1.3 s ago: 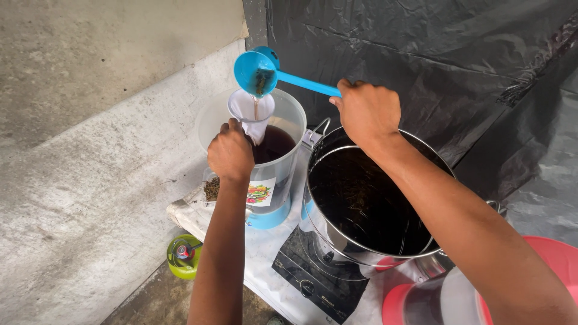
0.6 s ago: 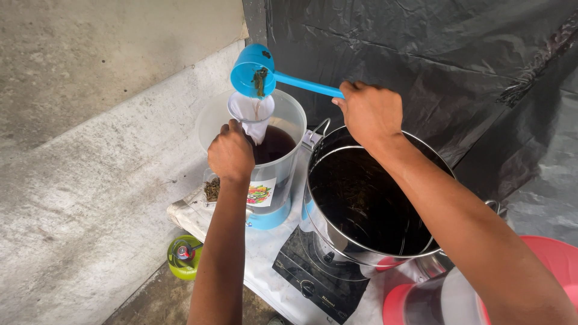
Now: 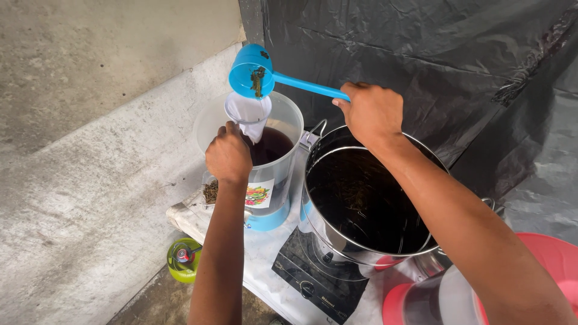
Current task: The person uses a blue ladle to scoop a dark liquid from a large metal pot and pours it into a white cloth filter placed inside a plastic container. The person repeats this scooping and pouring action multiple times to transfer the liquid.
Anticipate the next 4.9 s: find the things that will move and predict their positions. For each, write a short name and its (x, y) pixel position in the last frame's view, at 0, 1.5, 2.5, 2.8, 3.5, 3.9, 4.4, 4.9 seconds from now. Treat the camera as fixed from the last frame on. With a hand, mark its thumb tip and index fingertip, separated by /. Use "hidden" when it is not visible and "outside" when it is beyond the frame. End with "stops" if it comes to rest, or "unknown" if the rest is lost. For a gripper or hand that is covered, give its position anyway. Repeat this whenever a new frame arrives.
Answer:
blue plastic ladle: (258, 72) (314, 74) (365, 204) (344, 234) (330, 221) (337, 207) (349, 200) (367, 205)
white cloth filter with handle: (248, 111) (256, 103) (257, 111) stops
right hand: (338, 103)/(346, 96) (410, 125)/(410, 131) (438, 196)/(434, 195) (402, 216)/(396, 216) (387, 206)/(385, 214) (390, 200)/(386, 209) (395, 210)/(390, 208) (409, 217)/(395, 216)

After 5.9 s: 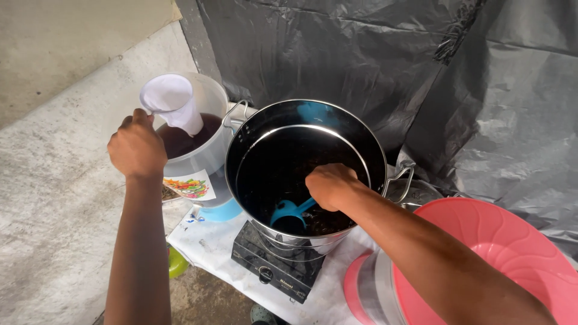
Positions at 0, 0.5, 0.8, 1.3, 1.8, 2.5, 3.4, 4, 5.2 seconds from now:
blue plastic ladle: (289, 212) (288, 179) (308, 180) (314, 202) (295, 215) (293, 176) (308, 204) (281, 192) (311, 203)
right hand: (329, 194)/(327, 202) (333, 180)/(327, 189) (342, 193)/(335, 189) (340, 195)/(336, 200) (340, 192)/(329, 205) (337, 187)/(322, 179) (338, 201)/(334, 206) (331, 192)/(325, 201) (344, 197)/(339, 203)

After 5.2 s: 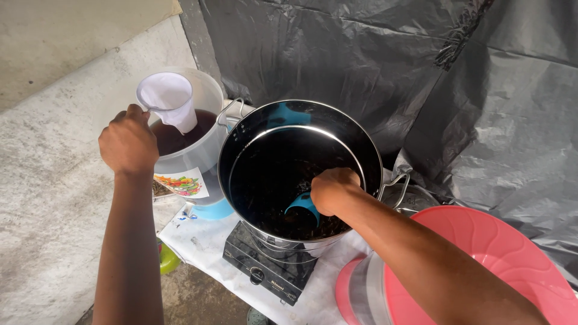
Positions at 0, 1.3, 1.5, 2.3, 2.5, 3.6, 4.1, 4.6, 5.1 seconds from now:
blue plastic ladle: (303, 204) (280, 180) (293, 175) (305, 206) (302, 212) (267, 196) (279, 185) (297, 178) (308, 193)
right hand: (337, 199)/(331, 205) (329, 191)/(321, 196) (329, 190)/(322, 194) (331, 204)/(327, 209) (328, 207)/(323, 211) (321, 188)/(316, 199) (328, 184)/(322, 191) (334, 188)/(329, 194) (345, 194)/(336, 199)

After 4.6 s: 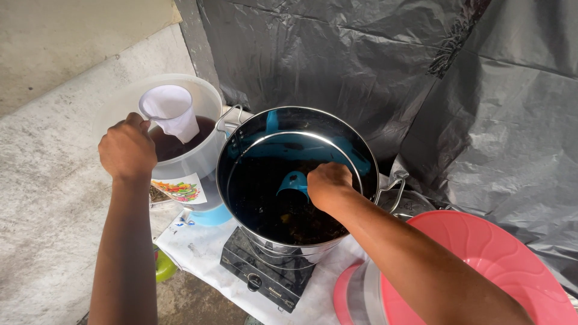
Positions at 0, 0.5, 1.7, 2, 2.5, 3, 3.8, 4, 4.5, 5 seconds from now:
blue plastic ladle: (294, 183) (306, 198) (261, 207) (264, 198) (294, 175) (299, 197) (255, 209) (253, 196) (285, 174) (303, 178)
white cloth filter with handle: (169, 109) (170, 110) (166, 111) (165, 111) (150, 101) (150, 94) (149, 92) (150, 92) (153, 96) (155, 97)
left hand: (142, 127)/(140, 132) (141, 127)/(141, 131) (139, 129)/(140, 132) (139, 129)/(139, 132) (131, 124)/(127, 130) (131, 119)/(128, 123) stops
right hand: (331, 193)/(327, 199) (342, 199)/(333, 204) (315, 188)/(312, 202) (319, 192)/(316, 201) (329, 182)/(328, 186) (325, 194)/(324, 197) (305, 198)/(305, 208) (306, 193)/(305, 201) (328, 181)/(327, 189) (334, 183)/(332, 191)

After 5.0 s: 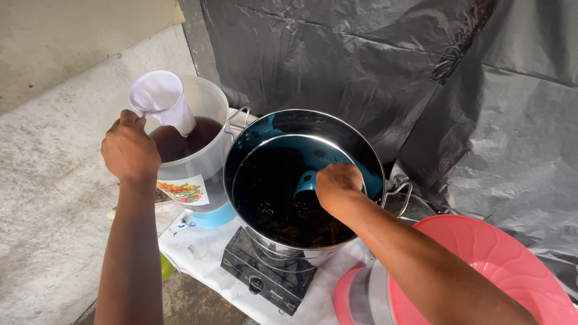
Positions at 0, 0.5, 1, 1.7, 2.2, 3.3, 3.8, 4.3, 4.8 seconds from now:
blue plastic ladle: (308, 182) (314, 196) (303, 213) (269, 211) (290, 179) (307, 213) (307, 225) (287, 220) (274, 196)
right hand: (340, 188)/(336, 196) (349, 207)/(345, 209) (332, 203)/(330, 207) (316, 195)/(310, 211) (327, 190)/(327, 197) (337, 207)/(332, 213) (322, 202)/(325, 215) (313, 195)/(316, 210) (318, 195)/(318, 208)

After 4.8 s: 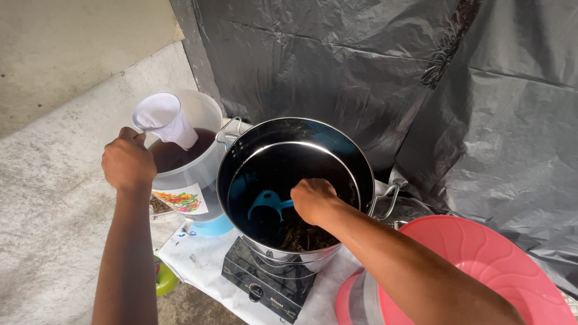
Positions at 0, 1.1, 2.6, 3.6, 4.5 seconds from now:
blue plastic ladle: (268, 203) (307, 207) (266, 216) (293, 190) (301, 221)
right hand: (311, 201)/(311, 214) (329, 198)/(328, 206) (315, 203)/(317, 214) (318, 192)/(320, 204) (309, 195)/(314, 205)

